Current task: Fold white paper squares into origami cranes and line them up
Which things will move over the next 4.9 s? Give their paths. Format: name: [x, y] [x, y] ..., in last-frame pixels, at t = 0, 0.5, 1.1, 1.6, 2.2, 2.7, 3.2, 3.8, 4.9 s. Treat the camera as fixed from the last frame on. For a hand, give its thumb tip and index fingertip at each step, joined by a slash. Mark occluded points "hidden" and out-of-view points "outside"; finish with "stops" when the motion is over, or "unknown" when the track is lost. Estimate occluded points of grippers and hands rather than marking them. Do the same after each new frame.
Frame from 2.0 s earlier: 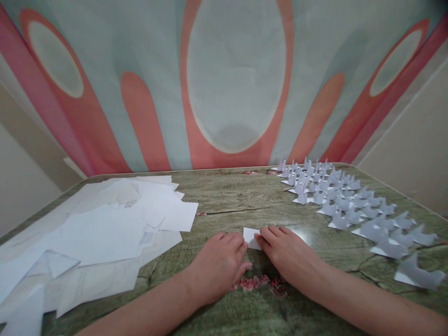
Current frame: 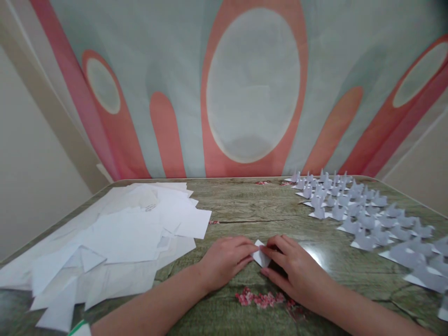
left hand: [254, 261]/[261, 255] [254, 260]/[260, 256] [254, 260]/[261, 259] [259, 258]/[259, 258] [260, 250]/[259, 254] [259, 250]/[259, 252] [260, 249]/[259, 253] [260, 248]/[259, 252] [259, 248]/[255, 243]
right hand: [267, 269]/[261, 258] [271, 262]/[261, 255] [272, 260]/[261, 256] [271, 256]/[259, 256] [272, 256]/[260, 254] [276, 255]/[263, 257] [294, 275]/[263, 253] [284, 275]/[265, 259] [283, 274]/[266, 259]

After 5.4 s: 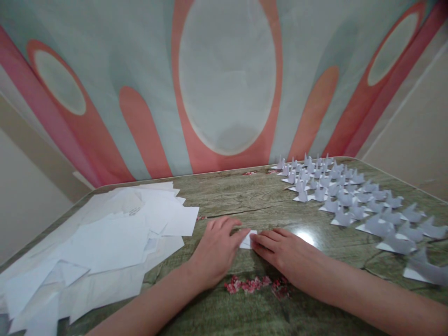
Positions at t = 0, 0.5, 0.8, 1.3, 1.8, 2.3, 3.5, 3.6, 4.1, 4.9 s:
small folded white paper: [248, 239] [248, 240] [249, 240] [249, 239] [245, 247] [244, 248] [245, 246] [245, 245] [246, 243] [249, 245]
left hand: [240, 243]/[251, 233] [245, 259]/[252, 240] [246, 261]/[252, 240] [246, 254]/[252, 242] [247, 254]/[248, 230] [246, 258]/[250, 232] [247, 248]/[244, 252] [247, 248]/[245, 253] [249, 253]/[250, 244] [242, 247]/[248, 247]
right hand: [267, 260]/[251, 248] [267, 260]/[251, 249] [273, 261]/[255, 252] [255, 245]/[253, 233] [253, 251]/[250, 240] [253, 252]/[249, 239] [252, 248]/[254, 253] [252, 248]/[252, 253] [255, 244]/[257, 250] [256, 247]/[258, 251]

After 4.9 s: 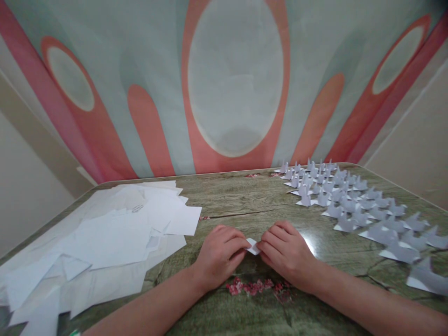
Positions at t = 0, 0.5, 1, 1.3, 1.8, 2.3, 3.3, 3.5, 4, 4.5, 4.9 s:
left hand: [246, 248]/[252, 248] [244, 247]/[248, 249] [253, 264]/[250, 258] [250, 262]/[248, 262] [251, 259]/[250, 261] [251, 259]/[251, 263] [251, 256]/[251, 262] [251, 256]/[251, 260] [250, 254]/[252, 255] stops
right hand: [260, 249]/[261, 252] [262, 252]/[260, 252] [260, 254]/[264, 260] [262, 258]/[262, 260] [268, 253]/[265, 255] [263, 251]/[264, 252] [264, 260]/[263, 256] [262, 257]/[263, 257] [263, 254]/[263, 255] stops

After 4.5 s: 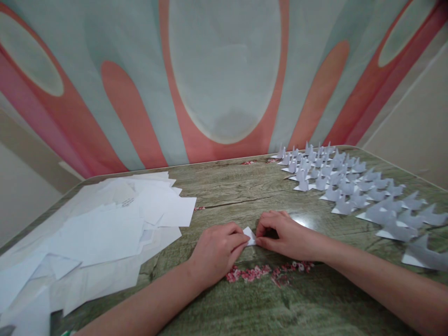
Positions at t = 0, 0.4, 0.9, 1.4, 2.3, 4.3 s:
left hand: [246, 244]/[251, 244] [246, 245]/[250, 244] [246, 246]/[248, 246] [249, 252]/[253, 247] [248, 255]/[251, 249] [246, 247]/[249, 243]
right hand: [259, 240]/[260, 241] [259, 238]/[260, 240] [260, 238]/[259, 240] [260, 239]/[259, 240] [276, 253]/[257, 251] unknown

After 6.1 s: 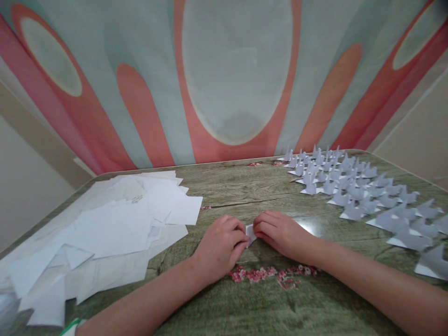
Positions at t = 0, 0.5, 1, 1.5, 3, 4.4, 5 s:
small folded white paper: [251, 233] [251, 233] [251, 232] [250, 233] [250, 231] [251, 234] [260, 213]
left hand: [249, 242]/[252, 245] [252, 246]/[250, 244] [253, 264]/[258, 245] [253, 268]/[257, 247] [255, 266]/[256, 242] [250, 248]/[250, 231] [265, 221]/[259, 212]
right hand: [258, 235]/[256, 237] [256, 232]/[256, 235] [256, 232]/[255, 235] [257, 232]/[256, 235] [257, 230]/[258, 230] [254, 238]/[253, 227] [266, 213]/[264, 220]

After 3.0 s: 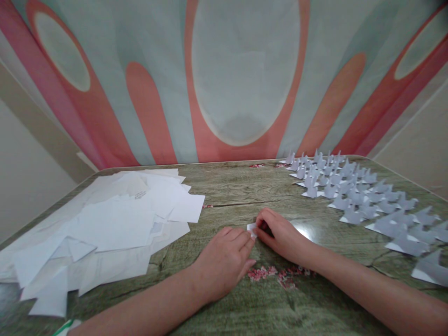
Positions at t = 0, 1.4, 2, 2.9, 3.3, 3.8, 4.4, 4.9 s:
small folded white paper: [252, 231] [253, 233] [262, 212] [264, 220] [266, 223] [264, 228] stops
left hand: [256, 264]/[258, 241] [252, 246]/[252, 230] [268, 221]/[261, 212] [261, 223]/[262, 213] [259, 228]/[261, 227] [263, 239]/[262, 239] stops
right hand: [258, 230]/[260, 230] [256, 238]/[255, 226] [269, 213]/[266, 220] [269, 215]/[263, 220] [269, 218]/[266, 217] [267, 224]/[265, 228] [272, 231]/[263, 231] [272, 234]/[263, 232]

